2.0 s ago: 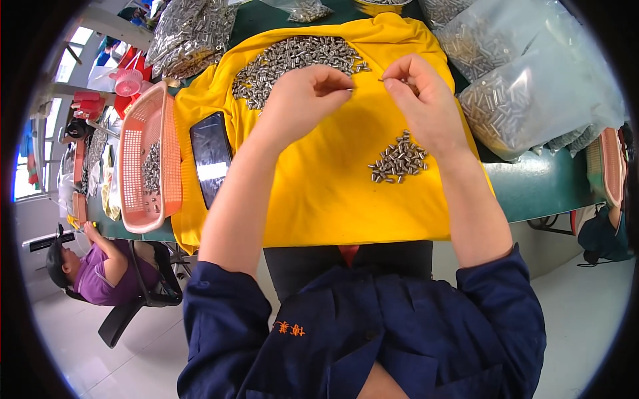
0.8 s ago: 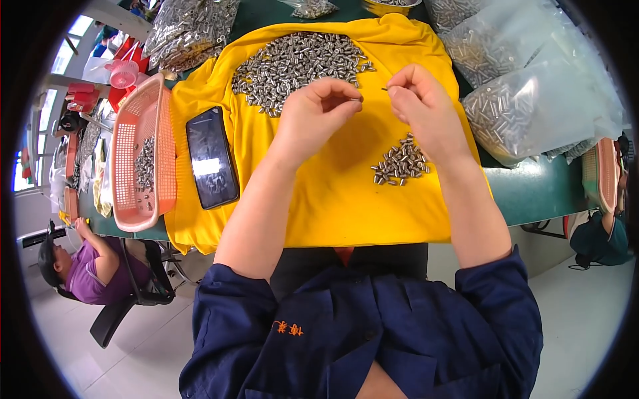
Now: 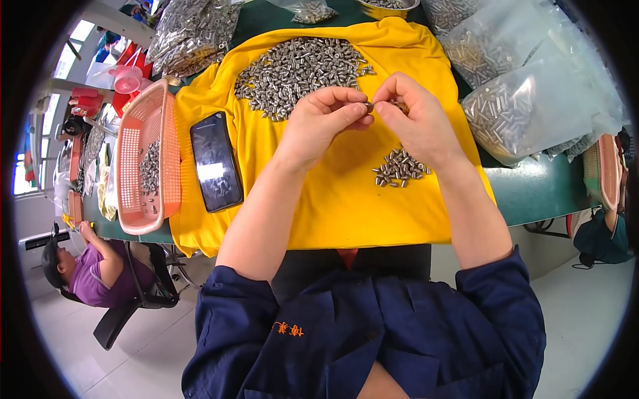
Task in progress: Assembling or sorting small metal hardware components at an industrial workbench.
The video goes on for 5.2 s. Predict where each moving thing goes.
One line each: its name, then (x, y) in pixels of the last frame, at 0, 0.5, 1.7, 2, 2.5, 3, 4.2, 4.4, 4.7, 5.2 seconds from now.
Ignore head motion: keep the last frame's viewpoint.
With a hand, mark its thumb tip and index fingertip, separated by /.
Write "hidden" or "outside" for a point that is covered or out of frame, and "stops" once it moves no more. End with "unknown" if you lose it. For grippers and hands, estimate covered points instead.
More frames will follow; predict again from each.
bunch of small brass pins: (397, 106) (398, 106) (418, 75) (420, 79) (398, 105) (397, 109) (399, 103) (399, 103) (395, 110) (419, 80)
small silver metal cap: hidden hidden hidden (345, 83) (366, 105) (374, 108) hidden hidden hidden hidden
left hand: (357, 104)/(361, 98) (364, 108)/(366, 103) (351, 90)/(355, 85) (350, 87)/(354, 82) (361, 108)/(363, 99) (367, 111)/(369, 104) (356, 102)/(361, 95) (357, 102)/(363, 96) (362, 108)/(366, 102) (375, 133)/(379, 125)
right hand: (380, 106)/(380, 104) (379, 109)/(383, 106) (408, 73)/(405, 73) (404, 77)/(401, 77) (380, 106)/(380, 105) (381, 110)/(384, 106) (380, 104)/(382, 103) (381, 104)/(381, 103) (380, 110)/(383, 107) (406, 77)/(405, 77)

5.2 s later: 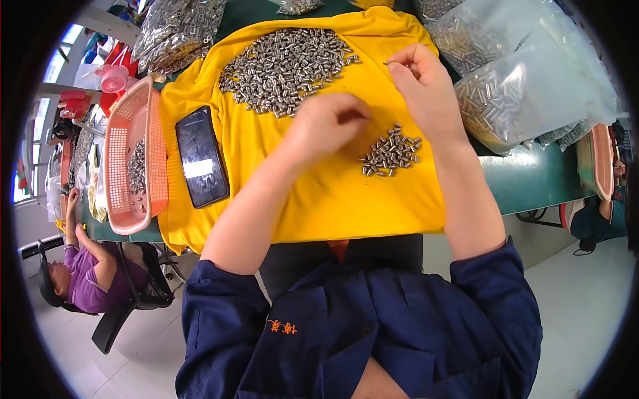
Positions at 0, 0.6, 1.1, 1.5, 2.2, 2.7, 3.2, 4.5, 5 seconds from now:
bunch of small brass pins: (407, 68) (407, 74) (391, 88) (381, 100) (386, 94) (387, 94) (382, 86) (390, 88) (381, 96)
left hand: (362, 123)/(367, 114) (322, 88)/(320, 80) (346, 92)/(350, 83) (348, 100)/(353, 92) (337, 92)/(343, 85) (344, 95)/(350, 87) (339, 92)/(343, 84) (350, 94)/(352, 86) (352, 100)/(354, 93)
right hand: (393, 65)/(392, 65) (387, 70)/(385, 69) (371, 89)/(373, 90) (368, 101)/(371, 97) (368, 94)/(371, 91) (366, 96)/(367, 93) (371, 85)/(372, 85) (374, 87)/(372, 86) (370, 97)/(370, 94)

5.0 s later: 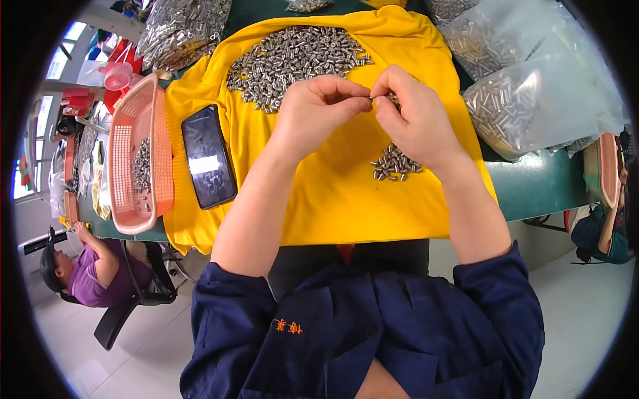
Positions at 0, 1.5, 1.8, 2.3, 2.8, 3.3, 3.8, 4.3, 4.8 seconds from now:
bunch of small brass pins: (392, 100) (395, 96) (428, 78) (421, 77) (414, 84) (399, 98) (388, 103) (398, 96) (398, 98)
small silver metal cap: hidden hidden hidden (321, 91) (342, 94) (366, 100) (367, 103) hidden hidden
left hand: (362, 102)/(364, 95) (362, 101)/(364, 93) (361, 104)/(365, 98) (322, 92)/(323, 84) (331, 91)/(334, 87) (358, 99)/(363, 91) (361, 104)/(363, 97) (348, 96)/(350, 89) (349, 96)/(355, 88)
right hand: (381, 100)/(382, 97) (380, 99)/(382, 96) (404, 74)/(404, 71) (404, 72)/(403, 69) (396, 79)/(396, 76) (385, 97)/(383, 97) (377, 103)/(379, 100) (380, 96)/(383, 92) (379, 98)/(378, 98)

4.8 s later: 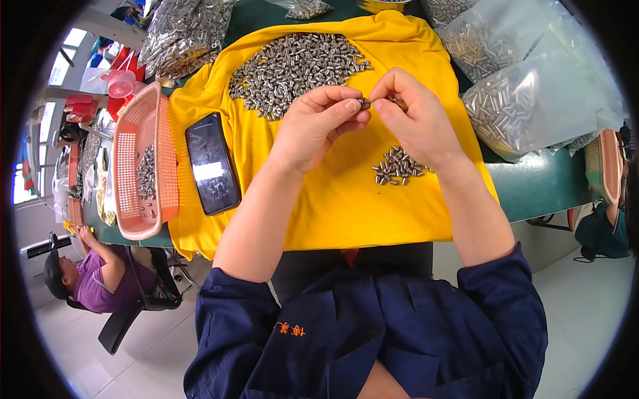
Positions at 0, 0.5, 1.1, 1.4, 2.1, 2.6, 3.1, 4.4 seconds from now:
bunch of small brass pins: (397, 103) (392, 109) (409, 87) (429, 82) (424, 84) (401, 101) (394, 105) (396, 100)
left hand: (350, 101)/(356, 94) (356, 105)/(361, 99) (354, 103)/(356, 100) (395, 152)/(403, 136) (330, 88)/(332, 85) (357, 107)/(358, 101) (357, 110)/(360, 102) (352, 102)/(357, 95)
right hand: (379, 103)/(378, 103) (377, 107)/(380, 104) (392, 90)/(393, 90) (411, 77)/(411, 75) (405, 78)/(406, 76) (384, 101)/(385, 100) (380, 107)/(380, 104) (379, 103)/(379, 102)

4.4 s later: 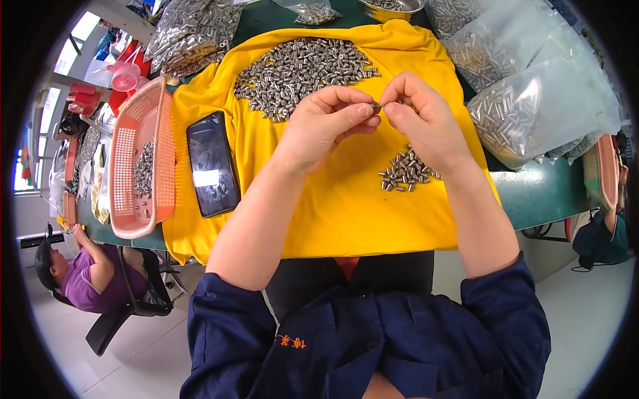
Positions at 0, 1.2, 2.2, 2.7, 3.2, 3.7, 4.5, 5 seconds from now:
bunch of small brass pins: (405, 104) (422, 88) (403, 111) (393, 115) (405, 106) (402, 111) (436, 90) (427, 93)
left hand: (361, 105)/(366, 98) (329, 97)/(330, 92) (366, 116)/(369, 104) (359, 118)/(359, 110) (356, 106)/(361, 96) (362, 107)/(368, 101) (373, 121)/(381, 109) (335, 91)/(337, 86)
right hand: (388, 106)/(387, 105) (403, 86)/(400, 84) (388, 112)/(387, 109) (385, 113)/(385, 108) (387, 105)/(387, 104) (385, 110)/(386, 108) (415, 85)/(416, 81) (407, 90)/(407, 84)

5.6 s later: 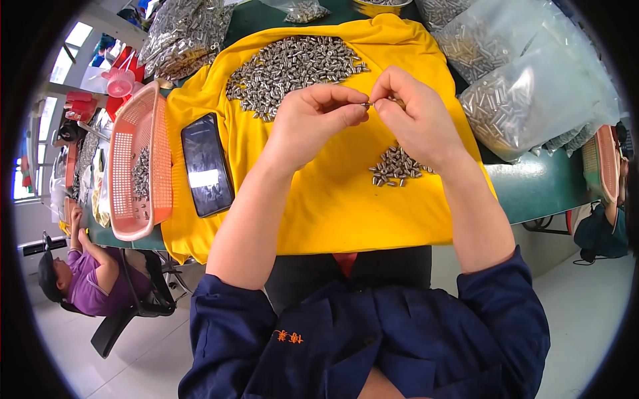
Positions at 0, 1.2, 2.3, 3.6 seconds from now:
bunch of small brass pins: (395, 102) (400, 96) (389, 111) (413, 80)
left hand: (358, 108)/(362, 99) (336, 102)/(340, 91) (352, 107)/(354, 102) (292, 119)/(289, 105)
right hand: (383, 103)/(381, 102) (383, 96)/(384, 91) (373, 109)/(376, 105) (392, 77)/(391, 74)

